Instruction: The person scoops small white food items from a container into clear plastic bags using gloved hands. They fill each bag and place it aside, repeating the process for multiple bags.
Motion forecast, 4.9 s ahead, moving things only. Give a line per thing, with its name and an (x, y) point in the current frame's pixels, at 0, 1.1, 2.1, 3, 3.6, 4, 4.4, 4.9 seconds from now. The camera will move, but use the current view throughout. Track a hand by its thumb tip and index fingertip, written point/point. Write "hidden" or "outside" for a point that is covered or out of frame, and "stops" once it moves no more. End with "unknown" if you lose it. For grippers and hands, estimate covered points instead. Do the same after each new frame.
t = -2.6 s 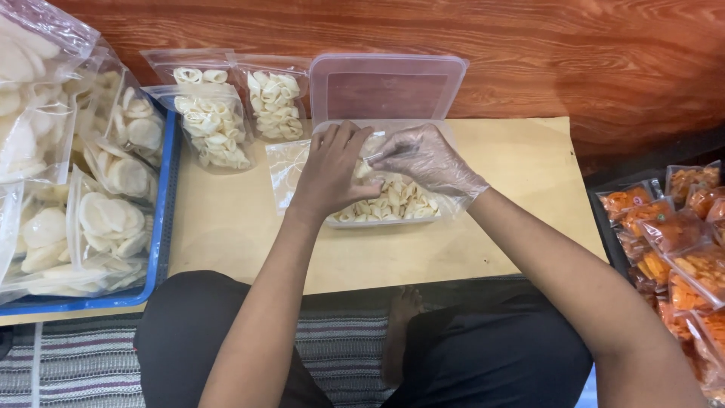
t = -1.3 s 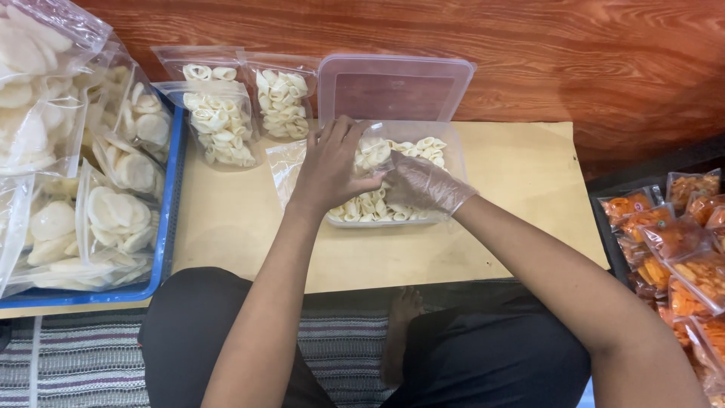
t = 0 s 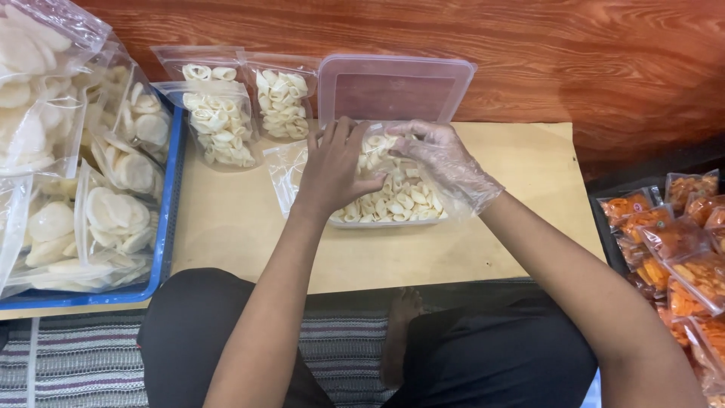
right hand: (384, 155)/(383, 134) (384, 165)/(380, 151) (386, 162)/(388, 144) (398, 153)/(395, 137) (388, 206)/(385, 185) (388, 190)/(382, 182) (395, 158)/(390, 128) (389, 162)/(384, 140)

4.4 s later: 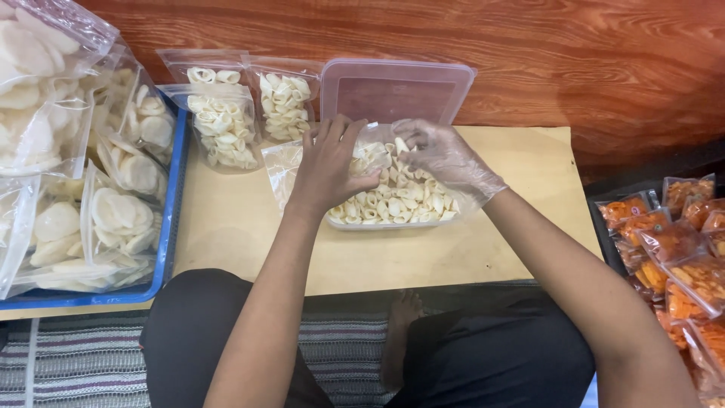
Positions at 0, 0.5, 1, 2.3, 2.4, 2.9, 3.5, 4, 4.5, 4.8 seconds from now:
clear zip bag of white snack pieces: (348, 165) (352, 166) (354, 166) (382, 156) (384, 147) (385, 142) (387, 138) (375, 136) (381, 146) (381, 151)
left hand: (383, 176)/(365, 125) (387, 183)/(373, 133) (389, 181)/(375, 131) (395, 168)/(387, 126) (384, 145)/(380, 120) (369, 125)/(365, 129) (384, 130)/(360, 105) (392, 154)/(357, 89) (401, 166)/(383, 100) (394, 167)/(384, 102)
right hand: (396, 160)/(392, 131) (390, 164)/(386, 142) (379, 156)/(392, 135) (405, 134)/(405, 124) (410, 129)/(412, 119) (408, 124)/(411, 117) (408, 122)/(411, 117) (407, 130)/(397, 121) (389, 145)/(379, 132) (393, 139)/(384, 134)

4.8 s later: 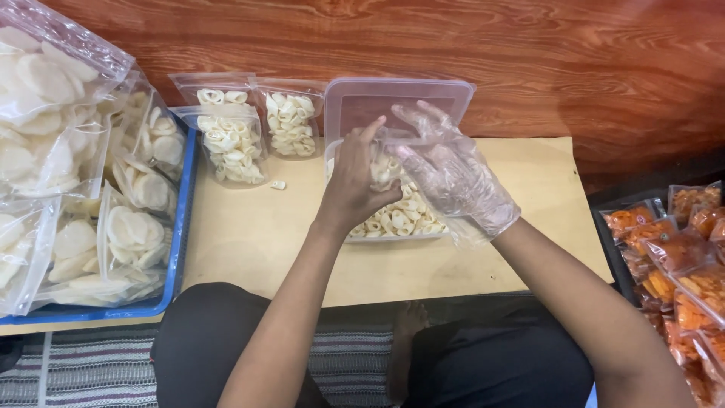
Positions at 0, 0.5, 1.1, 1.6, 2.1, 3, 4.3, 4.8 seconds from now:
left hand: (396, 181)/(385, 119) (398, 184)/(388, 117) (399, 185)/(391, 120) (400, 187)/(391, 118) (402, 186)/(391, 118) (401, 187)/(392, 117) (401, 187)/(392, 114) (398, 177)/(377, 101)
right hand: (393, 155)/(385, 150) (399, 152)/(398, 153) (371, 166)/(369, 151) (400, 147)/(388, 158) (393, 149)/(387, 120) (385, 165)/(380, 140) (389, 169)/(397, 170) (416, 139)/(399, 138)

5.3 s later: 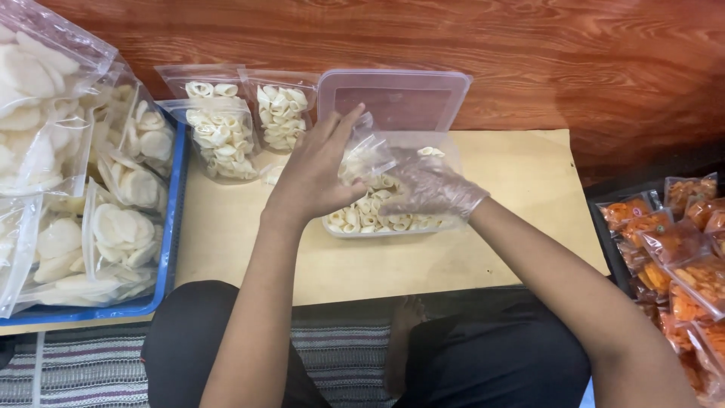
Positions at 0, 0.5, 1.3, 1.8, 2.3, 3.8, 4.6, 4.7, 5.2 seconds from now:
handful of white snack pieces: hidden hidden hidden (392, 176) (401, 148) hidden hidden hidden hidden
left hand: (360, 187)/(365, 110) (356, 197)/(360, 135) (354, 194)/(360, 134) (357, 197)/(361, 134) (374, 199)/(370, 133) (372, 196)/(370, 137) (381, 196)/(374, 134) stops
right hand: (368, 211)/(363, 166) (377, 220)/(361, 188) (370, 168)/(371, 178) (385, 188)/(383, 173) (384, 158)/(385, 138) (391, 225)/(388, 176) (401, 218)/(389, 196) (401, 215)/(388, 196) (397, 200)/(391, 185)

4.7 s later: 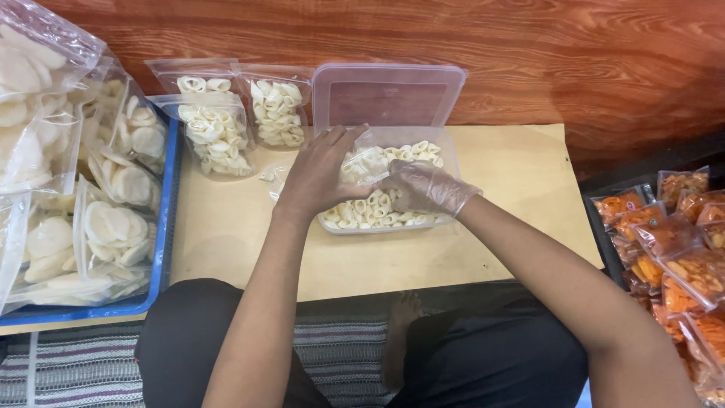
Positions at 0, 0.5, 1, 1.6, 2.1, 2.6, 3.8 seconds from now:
handful of white snack pieces: hidden (397, 176) (403, 162) (410, 156) (391, 145) (392, 145) (385, 149)
right hand: (396, 210)/(384, 191) (392, 195)/(387, 180) (389, 175)/(384, 160) (394, 150)/(393, 135) (378, 136)/(384, 117) (368, 146)/(376, 129) (376, 155)/(369, 125)

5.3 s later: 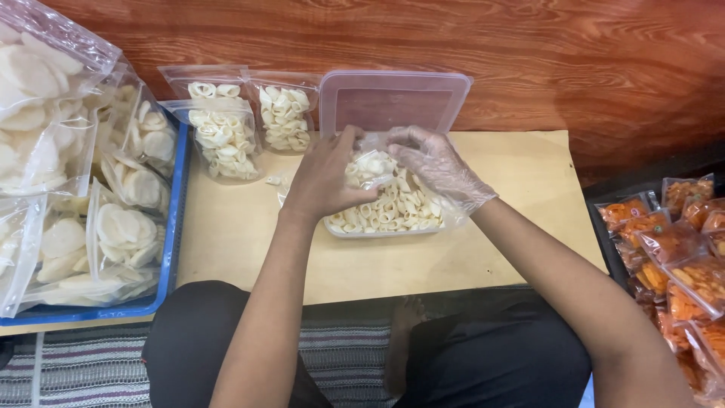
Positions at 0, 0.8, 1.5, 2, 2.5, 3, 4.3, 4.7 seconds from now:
clear zip bag of white snack pieces: (360, 169) (370, 135) (312, 135) (248, 170) (256, 175) (254, 176) (240, 177) (235, 178)
left hand: (388, 196)/(364, 142) (368, 144)/(368, 105) (283, 144)/(280, 136) (212, 172)/(217, 172) (234, 182)/(234, 184) (229, 180)/(226, 186) (209, 173)/(211, 173) (209, 172)/(212, 171)
right hand: (387, 152)/(384, 139) (400, 123)/(391, 99) (333, 133)/(341, 121) (266, 156)/(271, 148) (277, 166)/(279, 160) (278, 161)/(280, 155) (274, 159)/(266, 159) (265, 161)/(264, 167)

